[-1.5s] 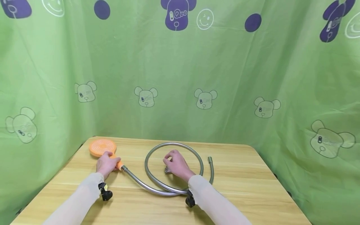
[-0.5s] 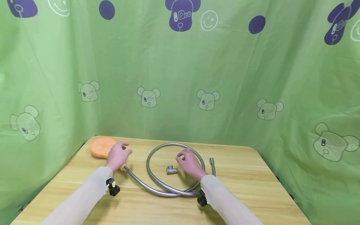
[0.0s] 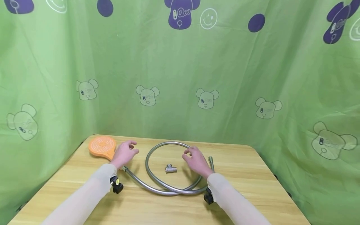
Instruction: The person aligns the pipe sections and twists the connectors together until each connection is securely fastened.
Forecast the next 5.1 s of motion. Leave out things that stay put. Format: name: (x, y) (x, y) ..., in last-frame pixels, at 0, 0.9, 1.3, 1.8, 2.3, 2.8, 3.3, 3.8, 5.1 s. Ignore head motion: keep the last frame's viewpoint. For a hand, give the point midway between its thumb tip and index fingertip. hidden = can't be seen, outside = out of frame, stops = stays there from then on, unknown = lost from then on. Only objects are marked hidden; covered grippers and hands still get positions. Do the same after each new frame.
left hand: (147, 146) (160, 148) (165, 152) (167, 154) (171, 157) (174, 159) (178, 162) (179, 163) (181, 170)
right hand: (192, 153) (206, 155) (212, 158) (217, 161) (222, 164) (221, 165) (221, 166) stops

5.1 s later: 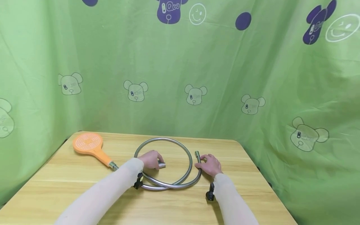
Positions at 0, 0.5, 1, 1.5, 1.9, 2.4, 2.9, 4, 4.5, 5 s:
small chrome valve connector: (161, 165) (161, 165) (162, 166) (162, 165) (162, 165) (163, 164) (161, 163) (160, 160) (160, 158) (159, 157)
left hand: (170, 166) (170, 165) (171, 166) (171, 165) (172, 165) (172, 164) (171, 163) (170, 161) (169, 158) (169, 157)
right hand: (207, 161) (207, 161) (207, 161) (208, 161) (208, 161) (209, 161) (209, 161) (206, 155) (207, 152) (207, 152)

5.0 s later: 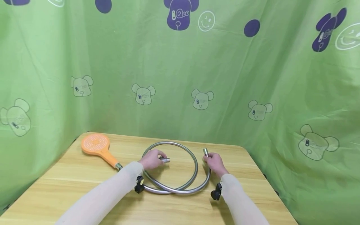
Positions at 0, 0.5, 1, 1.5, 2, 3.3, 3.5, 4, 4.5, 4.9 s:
metal hose with orange shower head: (164, 191) (164, 191) (164, 192) (164, 193) (165, 195) (162, 197) (161, 197) (161, 197) stops
small chrome valve connector: (164, 160) (164, 160) (164, 157) (166, 154) (170, 154) (168, 149) (167, 149) (167, 150) stops
left hand: (174, 160) (174, 160) (175, 157) (177, 154) (181, 154) (178, 149) (177, 149) (176, 150) stops
right hand: (213, 157) (212, 155) (210, 155) (208, 155) (205, 154) (188, 152) (186, 152) (182, 152) stops

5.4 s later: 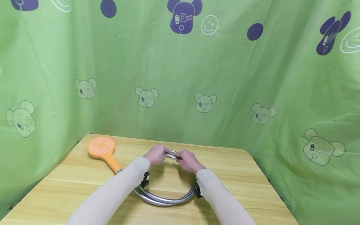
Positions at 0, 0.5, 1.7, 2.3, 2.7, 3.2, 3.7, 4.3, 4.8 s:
metal hose with orange shower head: (161, 202) (161, 202) (161, 208) stops

